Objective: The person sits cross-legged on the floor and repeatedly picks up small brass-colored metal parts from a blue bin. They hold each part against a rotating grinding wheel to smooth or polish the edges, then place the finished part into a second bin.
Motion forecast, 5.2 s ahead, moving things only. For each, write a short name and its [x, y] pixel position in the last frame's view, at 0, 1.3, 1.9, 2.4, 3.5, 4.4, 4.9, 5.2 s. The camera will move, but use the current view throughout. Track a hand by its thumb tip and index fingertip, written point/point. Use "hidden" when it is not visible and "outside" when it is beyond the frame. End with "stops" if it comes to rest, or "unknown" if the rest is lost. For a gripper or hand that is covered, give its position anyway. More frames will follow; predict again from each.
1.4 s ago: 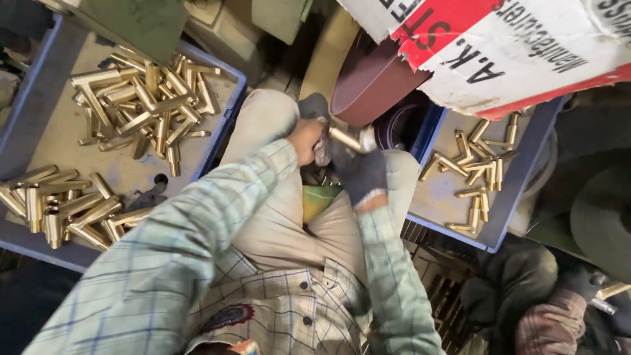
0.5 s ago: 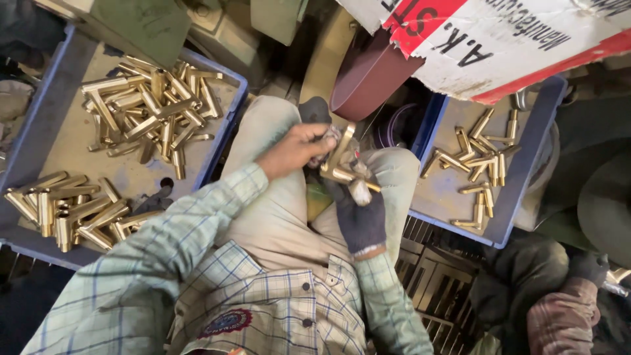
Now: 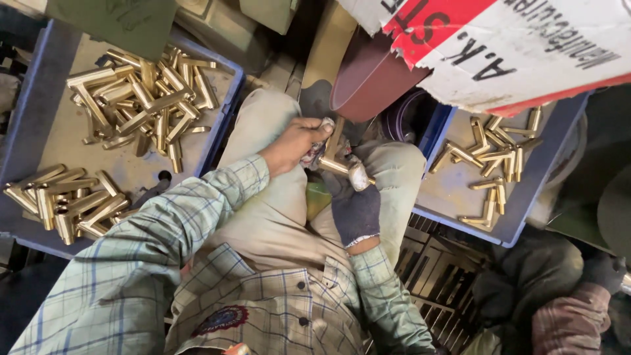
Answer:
angled brass spout: [333, 160] [316, 174] [167, 117] [111, 113] stops
angled brass spout: [451, 152] [451, 152] [451, 152] [451, 152] [445, 169] [385, 216] [356, 180] [354, 150]
crumpled grey-pink rag: [317, 148] [311, 148] [190, 142] [259, 127] [253, 125] [332, 201] [303, 182] [306, 156]
left hand: [331, 126]/[338, 133] [318, 146]/[325, 142] [174, 124]/[183, 118] [248, 108]/[252, 107] [246, 105]/[258, 105] [341, 196]/[351, 192] [306, 188]/[315, 164] [312, 161]/[316, 145]
right hand: [360, 169]/[346, 156] [319, 186]/[333, 166] [293, 193]/[300, 166] [346, 165]/[341, 151] [426, 182]/[437, 178] [381, 230]/[397, 202] [352, 191]/[363, 171] [353, 165]/[355, 148]

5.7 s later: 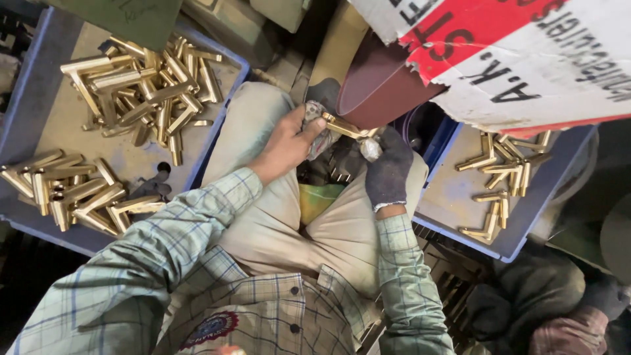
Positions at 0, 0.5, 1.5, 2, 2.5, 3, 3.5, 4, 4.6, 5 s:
angled brass spout: [357, 132] [340, 123] [381, 241] [392, 188] [377, 148] [387, 151] [374, 144] [366, 138] [358, 131] [336, 123]
crumpled grey-pink rag: [317, 130] [317, 130] [331, 173] [342, 155] [339, 146] [343, 146] [331, 146] [327, 146] [325, 139] [318, 141]
left hand: [323, 121]/[325, 115] [321, 106]/[325, 117] [331, 178]/[350, 152] [344, 155]/[357, 144] [345, 134]/[349, 133] [348, 137]/[353, 133] [339, 132]/[342, 132] [336, 128]/[339, 135] [333, 122]/[337, 129] [324, 126]/[327, 132]
right hand: [362, 140]/[367, 130] [361, 141]/[363, 129] [379, 190]/[402, 168] [391, 169]/[399, 151] [370, 171]/[379, 154] [383, 158]/[389, 141] [373, 159]/[381, 142] [362, 163]/[371, 152] [359, 154]/[366, 145] [352, 158]/[358, 150]

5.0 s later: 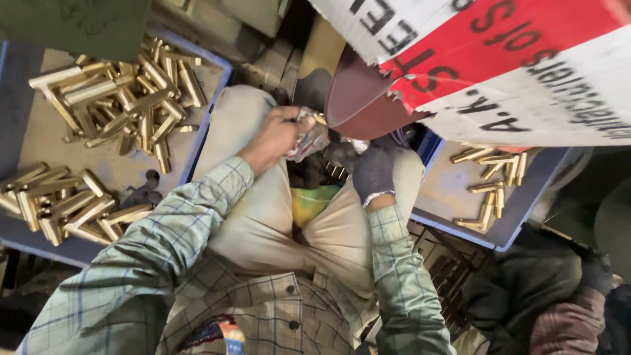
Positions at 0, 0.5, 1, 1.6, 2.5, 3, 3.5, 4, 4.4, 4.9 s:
angled brass spout: [323, 121] [340, 128] [362, 132] [376, 216] [373, 200] [358, 146] [344, 137] [340, 134] [342, 138] [355, 142]
crumpled grey-pink rag: [309, 136] [310, 135] [314, 129] [306, 208] [317, 182] [306, 151] [305, 144] [302, 142] [305, 144] [317, 144]
left hand: [314, 120]/[318, 126] [313, 117]/[317, 124] [316, 124]/[324, 123] [304, 221]/[314, 188] [318, 186]/[333, 162] [306, 150]/[319, 133] [308, 134]/[315, 130] [308, 117]/[314, 127] [308, 128]/[314, 132] [319, 130]/[324, 133]
right hand: [345, 152]/[351, 144] [350, 151]/[351, 141] [370, 142]/[373, 126] [377, 219]/[397, 194] [386, 203]/[392, 182] [360, 153]/[372, 137] [359, 135]/[366, 123] [358, 146]/[359, 134] [361, 143]/[366, 132] [373, 146]/[374, 135]

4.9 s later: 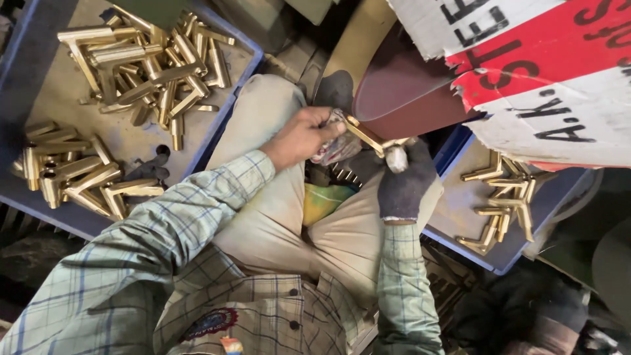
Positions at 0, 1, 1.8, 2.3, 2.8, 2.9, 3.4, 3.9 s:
angled brass spout: [375, 144] [408, 225] [347, 173] [346, 166] [357, 150] [358, 146] [362, 137] [357, 188]
crumpled grey-pink rag: [337, 141] [367, 185] [346, 149] [338, 149] [335, 150] [335, 149] [339, 147] [337, 168]
left hand: [342, 127]/[346, 132] [360, 194]/[386, 165] [354, 142]/[361, 149] [352, 132]/[356, 142] [350, 124]/[356, 132] [349, 122]/[356, 129] [348, 120]/[355, 125] [351, 151]/[361, 153]
right hand: [392, 150]/[394, 139] [401, 249]/[440, 221] [336, 191]/[342, 177] [350, 180]/[353, 164] [381, 154]/[369, 147] [383, 150]/[368, 143] [355, 144]/[366, 142] [348, 211]/[360, 191]

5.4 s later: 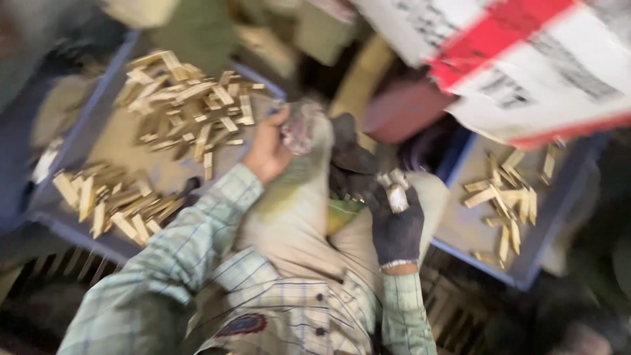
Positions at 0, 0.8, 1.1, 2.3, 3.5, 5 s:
angled brass spout: [498, 256] [498, 256] [498, 256] [486, 220] [400, 192] [364, 147]
crumpled grey-pink rag: [300, 127] [294, 123] [293, 127] [303, 123] [349, 179] [334, 148]
left hand: [285, 109]/[299, 108] [287, 100]/[300, 104] [286, 106]/[299, 109] [297, 102]/[312, 105] [354, 184]/[368, 166] [340, 123]/[341, 137]
right hand: [402, 188]/[395, 174] [464, 220]/[470, 221] [448, 219]/[452, 221] [468, 226]/[476, 223] [395, 201]/[411, 183] [376, 153]/[375, 149]

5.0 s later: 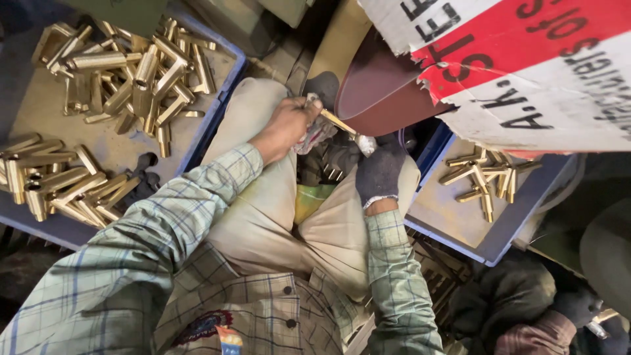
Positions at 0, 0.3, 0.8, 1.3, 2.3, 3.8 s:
angled brass spout: [347, 128] [360, 136] [393, 201] [386, 162] [372, 148] [372, 147]
crumpled grey-pink rag: [314, 129] [320, 127] [335, 174] [344, 151] [334, 148] [329, 144]
left hand: [320, 101]/[321, 117] [329, 112]/[333, 120] [333, 176]/[351, 157] [348, 142]/[353, 143] [341, 132]/[344, 135] [332, 132]/[335, 135]
right hand: [359, 137]/[359, 132] [371, 142]/[369, 130] [376, 192]/[393, 179] [380, 164]/[388, 152] [371, 167]/[378, 153] [374, 155]/[373, 147]

